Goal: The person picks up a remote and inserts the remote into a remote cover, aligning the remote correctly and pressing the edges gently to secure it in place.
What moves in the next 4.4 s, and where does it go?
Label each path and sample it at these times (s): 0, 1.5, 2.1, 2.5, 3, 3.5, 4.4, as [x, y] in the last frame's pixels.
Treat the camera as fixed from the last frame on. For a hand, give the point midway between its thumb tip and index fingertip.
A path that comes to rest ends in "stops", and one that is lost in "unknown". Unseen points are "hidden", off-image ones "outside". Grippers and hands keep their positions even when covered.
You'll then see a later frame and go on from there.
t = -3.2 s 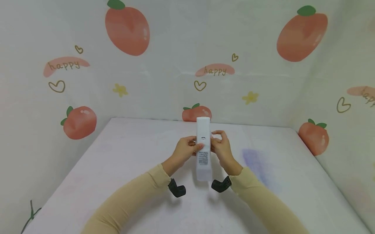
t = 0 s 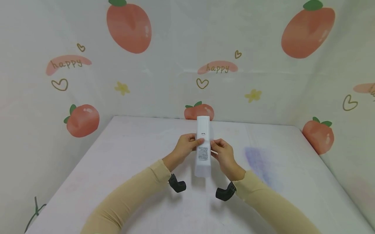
white remote in translucent cover: [203, 146] [204, 152] [209, 153] [210, 154] [206, 153] [205, 154] [203, 147]
left hand: [202, 139] [203, 146] [205, 148] [203, 148] [200, 141] stops

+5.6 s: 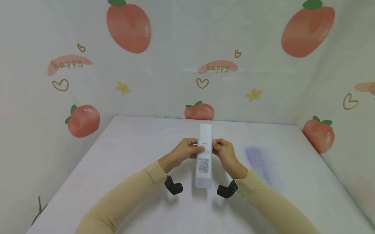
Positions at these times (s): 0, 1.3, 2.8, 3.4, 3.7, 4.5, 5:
white remote in translucent cover: [204, 156] [209, 153] [201, 174] [207, 158] [205, 158] [203, 151] [207, 154]
left hand: [203, 146] [203, 147] [182, 119] [200, 148] [203, 147] [201, 140] [207, 142]
right hand: [211, 143] [211, 141] [199, 161] [208, 146] [206, 145] [208, 144] [213, 141]

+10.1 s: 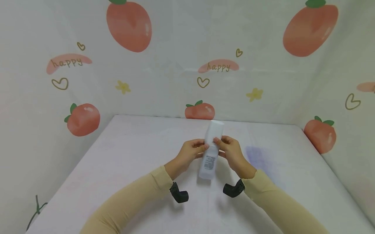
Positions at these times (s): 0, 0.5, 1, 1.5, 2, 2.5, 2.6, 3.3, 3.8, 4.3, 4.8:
white remote in translucent cover: [212, 150] [208, 157] [205, 159] [208, 152] [203, 146] [204, 147] [205, 148] [208, 153] [208, 150] [210, 153] [210, 154]
left hand: [207, 145] [203, 145] [202, 143] [205, 142] [200, 138] [204, 140] [205, 140] [208, 147] [207, 145] [205, 146] [203, 143]
right hand: [213, 139] [209, 145] [205, 146] [207, 139] [209, 139] [211, 142] [212, 142] [213, 139] [211, 136] stops

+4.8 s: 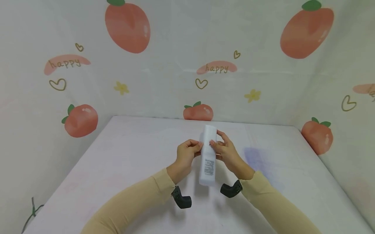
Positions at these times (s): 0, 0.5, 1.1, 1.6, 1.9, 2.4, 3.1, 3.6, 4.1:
white remote in translucent cover: [209, 155] [207, 151] [207, 151] [200, 147] [198, 147] [199, 150] [207, 155] [203, 149] [203, 153]
left hand: [201, 144] [201, 134] [202, 138] [200, 139] [196, 138] [199, 141] [206, 147] [202, 143] [203, 146]
right hand: [211, 136] [211, 132] [210, 132] [210, 136] [204, 142] [207, 143] [213, 137] [211, 137] [207, 137]

